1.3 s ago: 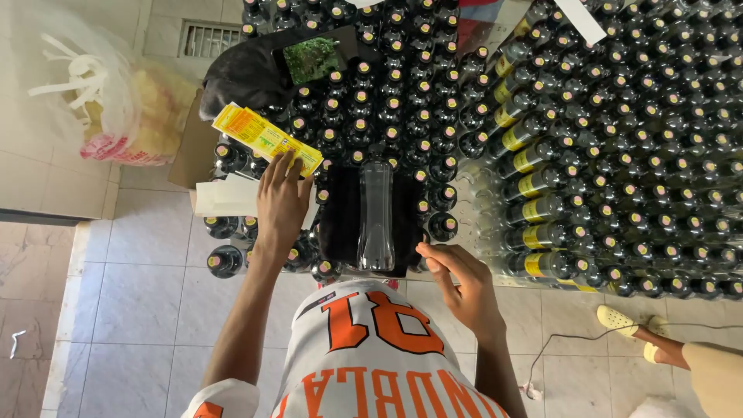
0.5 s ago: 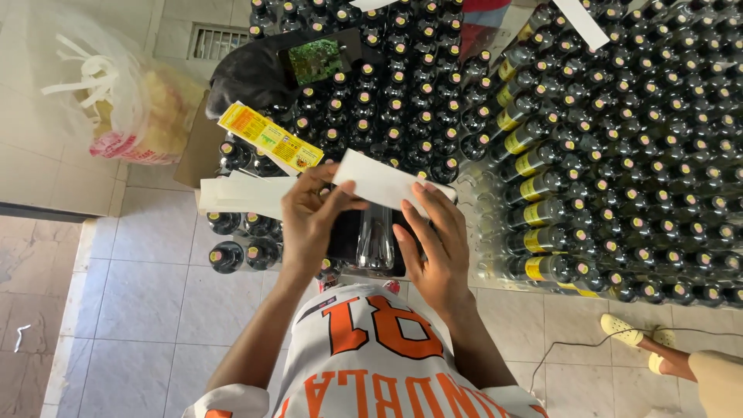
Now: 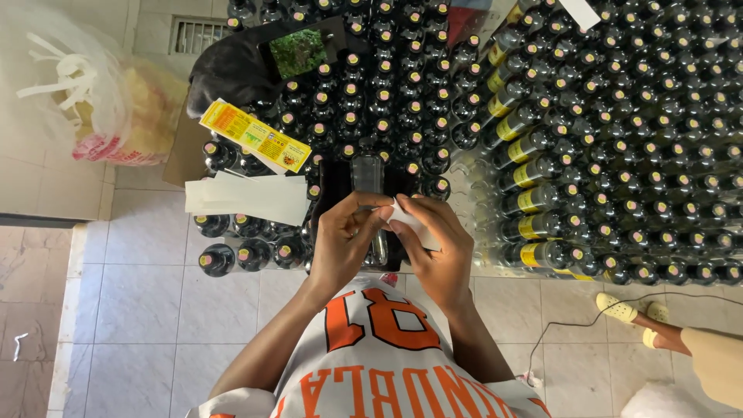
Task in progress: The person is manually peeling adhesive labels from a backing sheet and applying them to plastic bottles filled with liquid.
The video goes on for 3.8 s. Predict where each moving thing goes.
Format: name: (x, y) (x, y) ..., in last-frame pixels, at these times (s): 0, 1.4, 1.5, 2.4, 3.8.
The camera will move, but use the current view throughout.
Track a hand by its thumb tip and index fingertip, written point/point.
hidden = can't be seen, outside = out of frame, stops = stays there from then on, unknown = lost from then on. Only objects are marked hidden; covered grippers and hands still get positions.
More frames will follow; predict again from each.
yellow adhesive label: (406, 221) (429, 216) (445, 214) (422, 211) (412, 227)
white label backing strip: (406, 221) (427, 216) (441, 217) (411, 219) (408, 227)
left hand: (388, 211)/(394, 201) (425, 265)/(432, 224) (432, 266)/(436, 213) (402, 215)/(415, 210) (417, 227)/(426, 210)
right hand: (392, 221)/(403, 197) (471, 229)/(470, 229) (441, 233)/(440, 231) (421, 222)/(416, 216) (426, 237)/(415, 223)

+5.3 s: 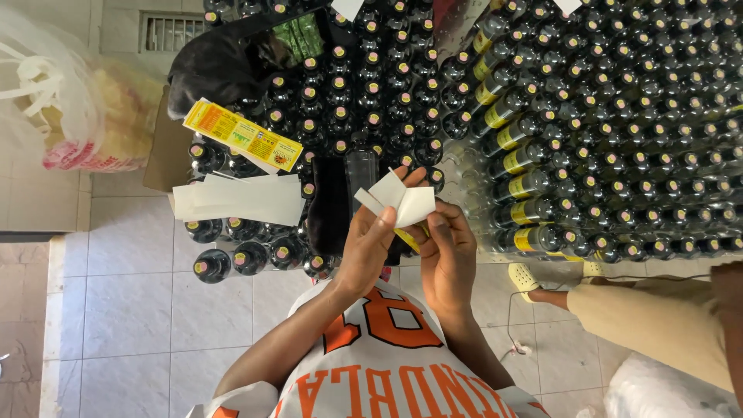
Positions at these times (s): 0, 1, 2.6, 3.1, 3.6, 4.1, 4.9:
yellow adhesive label: (413, 214) (490, 235) (493, 241) (440, 240) (373, 233) (370, 237) (372, 215)
white label backing strip: (383, 195) (230, 159) (271, 178) (247, 172) stops
left hand: (392, 207)/(406, 167) (243, 119)/(238, 113) (310, 204)/(317, 199) (406, 245)/(398, 225) (343, 225)/(347, 226) (342, 227)/(339, 211) (352, 213)/(343, 195)
right hand: (434, 217)/(429, 211) (521, 247)/(522, 238) (520, 262)/(513, 249) (441, 280)/(441, 247) (399, 269)/(396, 257) (391, 236)/(395, 225) (386, 210)/(386, 204)

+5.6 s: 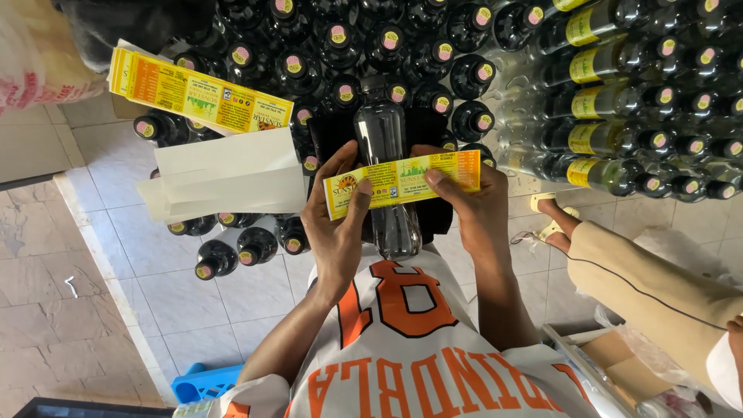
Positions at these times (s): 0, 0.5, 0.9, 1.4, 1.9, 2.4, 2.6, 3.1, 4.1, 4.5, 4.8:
yellow adhesive label: (402, 182) (400, 173) (400, 174) (400, 175) (394, 172) (440, 185) (455, 218) (485, 201) (487, 235) (477, 212) (480, 230)
clear plastic bottle with black cap: (387, 165) (387, 165) (387, 165) (387, 165) (387, 165) (437, 158) (467, 174) (481, 154) (460, 188) (448, 180) (456, 195)
left hand: (368, 183)/(354, 152) (369, 174)/(355, 148) (370, 173)/(358, 147) (368, 176)/(357, 149) (368, 170)/(354, 146) (375, 242)/(371, 210) (413, 281)/(415, 261) (425, 268)/(390, 249) (434, 236)/(457, 165) (477, 240)/(420, 164) (477, 238)/(441, 156)
right hand: (420, 170)/(421, 160) (419, 159)/(418, 155) (417, 163)/(417, 158) (420, 162)/(415, 156) (410, 166)/(420, 168) (481, 227)/(458, 182) (442, 257)/(433, 164) (430, 261)/(432, 226) (428, 263)/(442, 221) (455, 272)/(456, 225) (459, 278)/(474, 238)

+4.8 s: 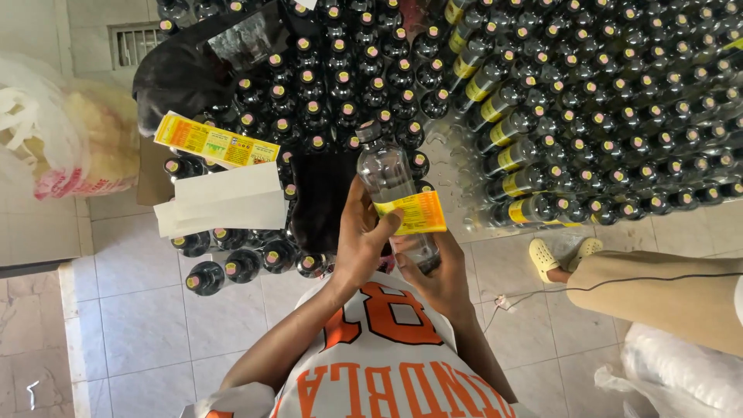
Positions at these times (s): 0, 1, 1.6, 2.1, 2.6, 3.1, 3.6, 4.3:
yellow adhesive label: (410, 214) (431, 207) (423, 201) (417, 212) (421, 212) (432, 219) (438, 220) (446, 228)
clear plastic bottle with black cap: (395, 197) (424, 193) (420, 188) (419, 196) (422, 198) (432, 201) (440, 202) (448, 214)
left hand: (406, 217)/(376, 163) (431, 204)/(387, 145) (429, 200)/(408, 154) (431, 211)/(416, 169) (430, 214)/(421, 169) (447, 231)/(437, 185) (465, 242)/(450, 190) (477, 259)/(468, 223)
right hand: (398, 254)/(408, 224) (431, 240)/(468, 210) (431, 247)/(462, 198) (447, 212)/(443, 210) (428, 261)/(451, 201) (432, 263)/(474, 205) (434, 262)/(478, 206) (479, 268)/(483, 207)

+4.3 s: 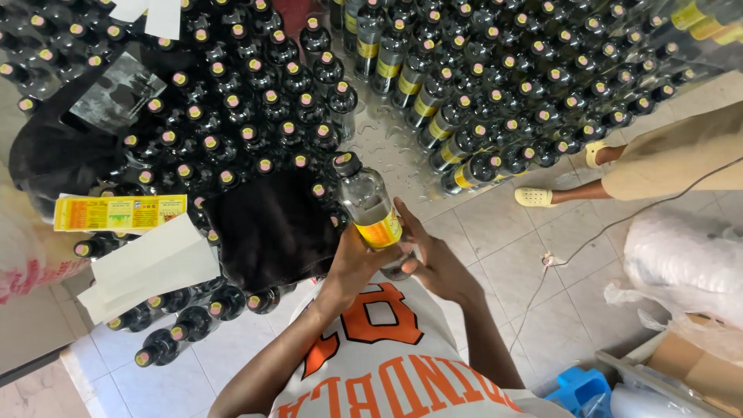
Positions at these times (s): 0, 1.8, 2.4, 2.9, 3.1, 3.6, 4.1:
yellow adhesive label: (378, 229) (385, 89) stops
clear plastic bottle with black cap: (373, 216) (388, 75) (384, 83) stops
right hand: (404, 271)/(407, 196) (393, 81)/(386, 45) (488, 274)/(486, 274) (466, 337)/(488, 305) (406, 335)/(406, 323) (362, 347)/(343, 263) (467, 170)/(417, 140)

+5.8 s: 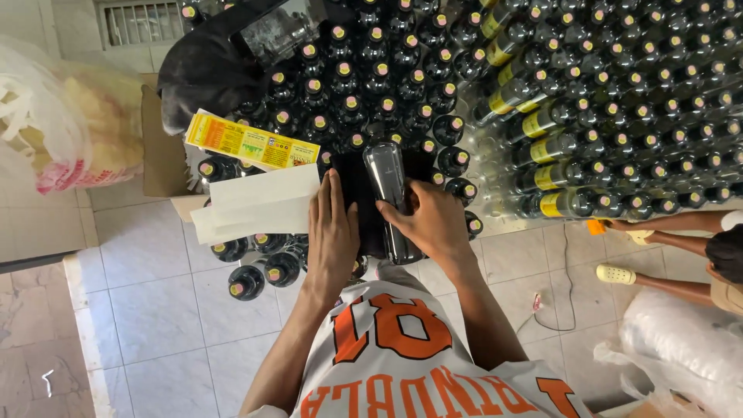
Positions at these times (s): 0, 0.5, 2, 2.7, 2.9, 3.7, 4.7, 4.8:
black folded cloth: (371, 203) (374, 205) (386, 208) (388, 213) (390, 213) (383, 214) (390, 208) (390, 208)
left hand: (354, 205)/(337, 171) (351, 188)/(341, 186) (363, 198)/(352, 173) (392, 210)/(382, 184) (396, 212)/(394, 190) (404, 223)/(398, 180) (306, 187)/(301, 167) (316, 167)/(292, 152)
right hand: (377, 206)/(406, 199) (390, 198)/(412, 172) (421, 187)/(419, 175) (402, 203)/(411, 190) (401, 192)/(403, 188) (422, 232)/(404, 215) (457, 222)/(457, 206) (459, 221)/(460, 207)

